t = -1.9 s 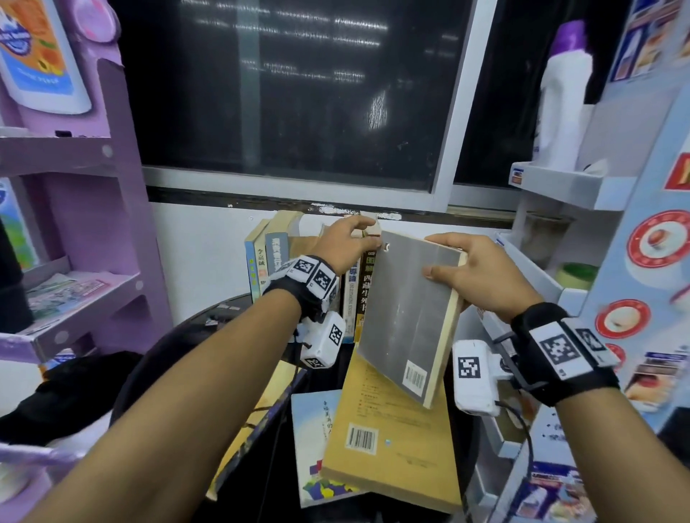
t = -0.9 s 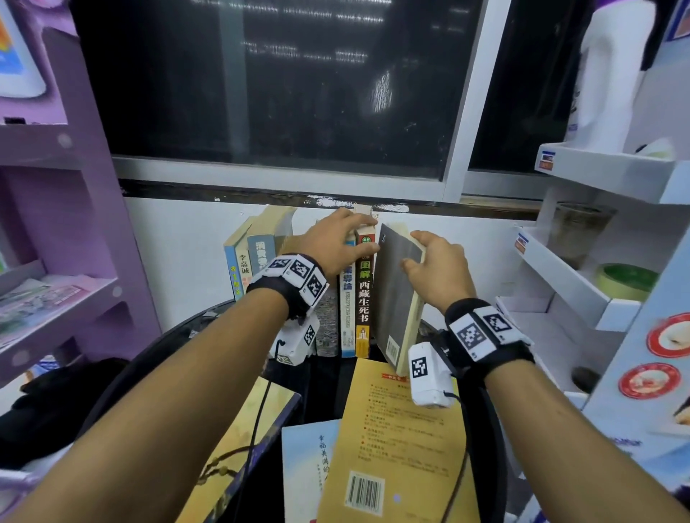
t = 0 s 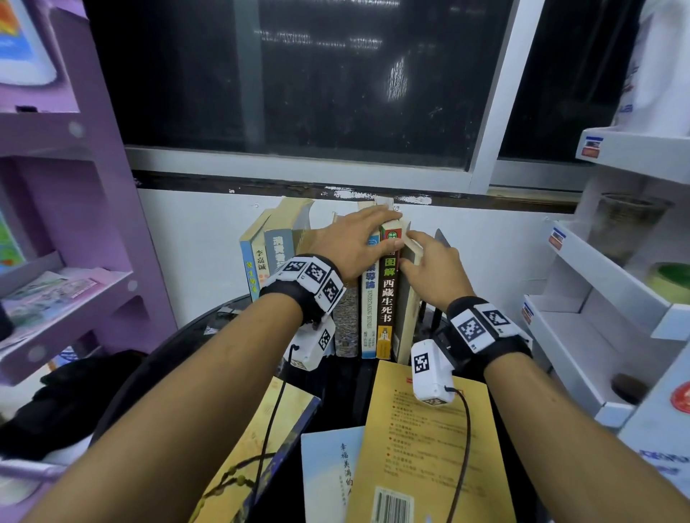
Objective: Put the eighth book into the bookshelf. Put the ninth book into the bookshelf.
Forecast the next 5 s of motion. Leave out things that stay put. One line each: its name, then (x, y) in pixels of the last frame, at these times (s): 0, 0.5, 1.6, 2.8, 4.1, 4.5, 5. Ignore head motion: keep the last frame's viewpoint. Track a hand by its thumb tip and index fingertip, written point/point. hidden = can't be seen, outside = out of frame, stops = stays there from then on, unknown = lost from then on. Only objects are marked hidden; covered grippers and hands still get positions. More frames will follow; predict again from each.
large plain yellow book: (429, 455) (429, 455) (429, 455) (429, 455) (425, 443) (434, 428) (437, 375)
left hand: (400, 236)/(398, 210) (400, 236)/(398, 210) (400, 236)/(399, 209) (393, 310)/(390, 279) (415, 411)/(378, 370) (405, 387)/(385, 347) (404, 332)/(390, 291)
right hand: (400, 258)/(405, 229) (394, 305)/(396, 230) (393, 296)/(402, 229) (422, 361)/(441, 314) (447, 454)/(456, 431) (443, 414)/(490, 366) (466, 345)/(539, 288)

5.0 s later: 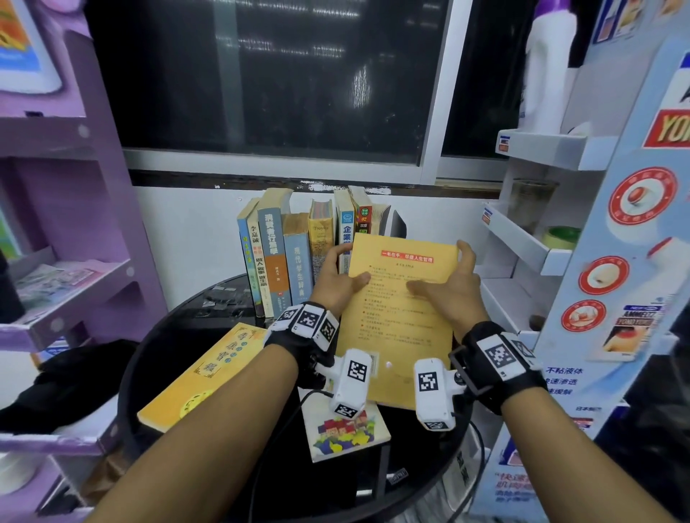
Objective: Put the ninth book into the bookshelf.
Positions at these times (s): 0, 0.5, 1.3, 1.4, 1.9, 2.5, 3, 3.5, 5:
large plain yellow book: (397, 318) (399, 311) (402, 303) (402, 298) (420, 277) (400, 266) (392, 250) (384, 249) (377, 249)
left hand: (368, 277)/(356, 248) (367, 268)/(359, 233) (366, 222)/(368, 200) (369, 214)/(367, 191) (388, 224)/(374, 197) (373, 231)/(359, 203) (374, 227)/(361, 198) (374, 227)/(368, 196) (369, 232)/(368, 218)
right hand: (412, 282)/(460, 240) (425, 258)/(433, 229) (417, 247)/(418, 216) (414, 243)/(416, 211) (428, 225)/(429, 195) (403, 217)/(405, 189) (394, 209)/(398, 184) (375, 205)/(385, 186) (372, 256)/(375, 196)

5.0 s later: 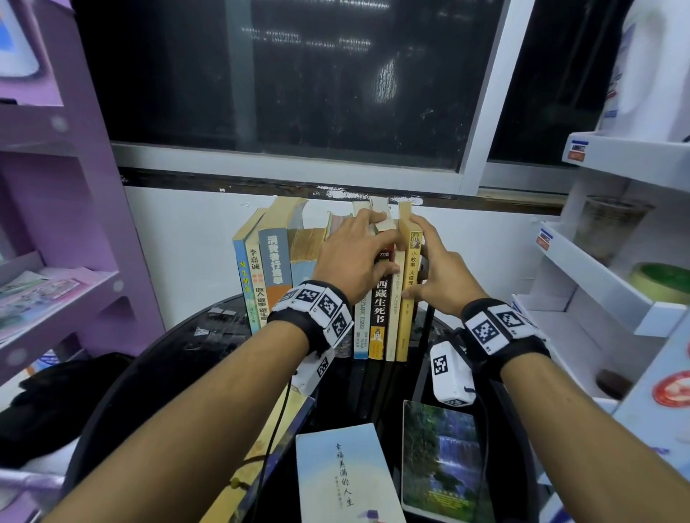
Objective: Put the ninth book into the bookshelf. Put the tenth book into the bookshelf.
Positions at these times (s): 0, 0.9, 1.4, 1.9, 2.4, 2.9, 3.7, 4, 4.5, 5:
large plain yellow book: (409, 283) (409, 284) (410, 283) (416, 295) stops
light blue book with colorful houses: (346, 479) (346, 479) (346, 479) (346, 479) (346, 479) (356, 483) (357, 481) (363, 455) (388, 411) (439, 363)
left hand: (400, 264)/(400, 244) (401, 261)/(391, 218) (397, 263)/(391, 218) (372, 299)/(369, 255) (360, 394)/(360, 358) (336, 500)/(348, 419) (332, 487)/(342, 417) (337, 442)/(332, 411) (372, 379)/(367, 357) (408, 296)/(410, 267)
right hand: (402, 292)/(409, 215) (399, 296)/(408, 218) (401, 295)/(419, 217) (400, 312)/(425, 232) (376, 402)/(384, 336) (357, 485)/(362, 412) (361, 499)/(358, 415) (372, 467)/(367, 396) (400, 388)/(386, 355) (456, 340)/(448, 316)

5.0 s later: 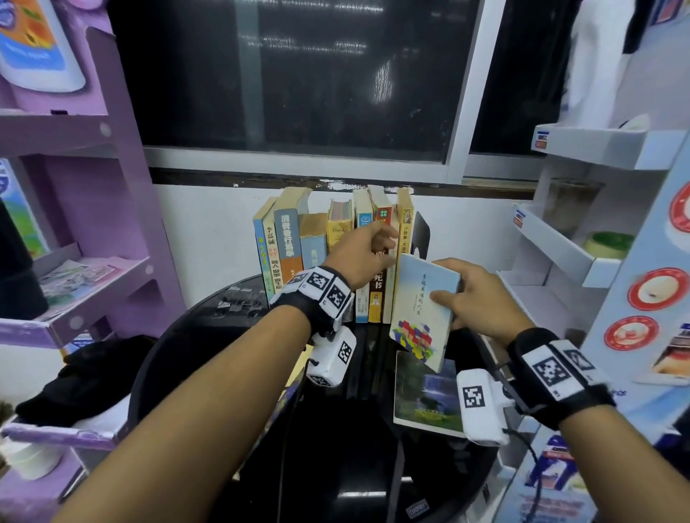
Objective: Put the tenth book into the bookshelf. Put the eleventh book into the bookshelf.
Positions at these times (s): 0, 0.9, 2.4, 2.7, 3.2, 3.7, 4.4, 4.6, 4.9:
light blue book with colorful houses: (423, 311) (415, 285) (406, 282) stops
left hand: (395, 257)/(397, 235) (408, 228)/(404, 200) (406, 228)/(403, 198) (405, 225)/(404, 200) (396, 244)/(400, 227) (415, 332)/(412, 302) (419, 394)/(411, 347) (422, 386)/(411, 344) (427, 379)/(412, 343)
right hand: (434, 289)/(427, 271) (414, 273)/(413, 251) (402, 285)/(401, 243) (408, 284)/(405, 247) (415, 317)/(419, 284) (419, 362)/(424, 328) (430, 408)/(436, 351) (431, 406)/(435, 353) (431, 399)/(434, 350)

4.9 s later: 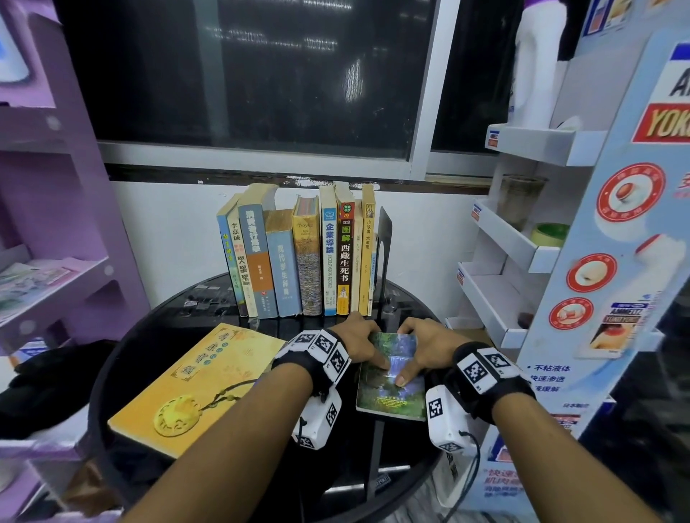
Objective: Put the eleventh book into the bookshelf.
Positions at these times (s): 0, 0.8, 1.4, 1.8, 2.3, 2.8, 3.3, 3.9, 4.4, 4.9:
small green waterfall book: (392, 376) (381, 350) (394, 305) (390, 292) (383, 277) (377, 279) (375, 279) (375, 279) (375, 276) (376, 273)
left hand: (390, 364)/(377, 332) (375, 337)/(374, 308) (363, 245)/(365, 226) (373, 223)/(370, 194) (371, 226)/(370, 195) (368, 225)/(364, 197) (367, 226)/(364, 198) (367, 228)/(363, 199) (367, 228)/(366, 198) (356, 236)/(356, 203)
right hand: (394, 383)/(397, 337) (398, 341)/(391, 324) (408, 294)/(398, 282) (403, 284)/(396, 274) (382, 275)/(383, 261) (373, 281)/(369, 258) (373, 283)/(365, 260) (373, 280)/(366, 259) (374, 281)/(372, 262) (373, 272)/(379, 254)

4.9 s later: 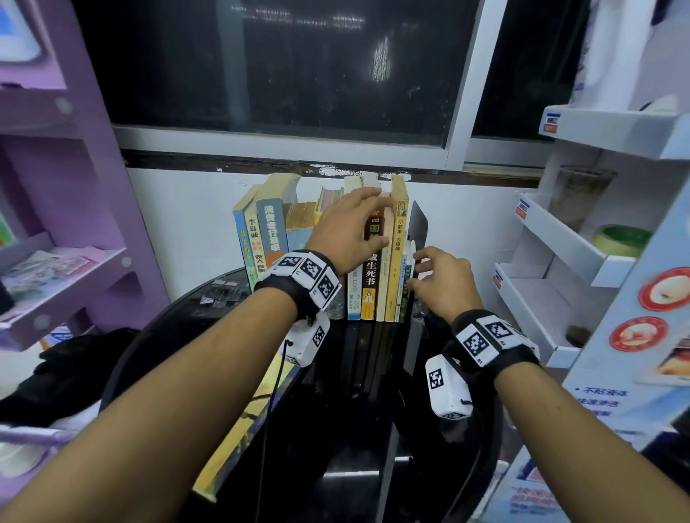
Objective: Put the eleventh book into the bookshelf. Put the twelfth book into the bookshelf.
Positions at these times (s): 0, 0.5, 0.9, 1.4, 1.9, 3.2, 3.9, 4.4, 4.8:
yellow book with gold medallion picture: (250, 415) (250, 415) (250, 415) (244, 393) (244, 398) (303, 326) (385, 322) (470, 262) (474, 230)
left hand: (387, 238)/(388, 199) (322, 297)/(321, 262) (251, 342)/(240, 315) (248, 373)/(229, 336) (244, 386)/(231, 340) (300, 311)/(284, 260) (381, 291)/(361, 247) (408, 260)/(395, 207) (423, 262)/(413, 197)
right hand: (405, 278)/(412, 257) (343, 318)/(360, 293) (278, 355)/(310, 326) (252, 382)/(292, 357) (254, 401)/(295, 368) (330, 312)/(324, 267) (416, 292)/(411, 247) (506, 234)/(509, 192) (508, 198)/(517, 159)

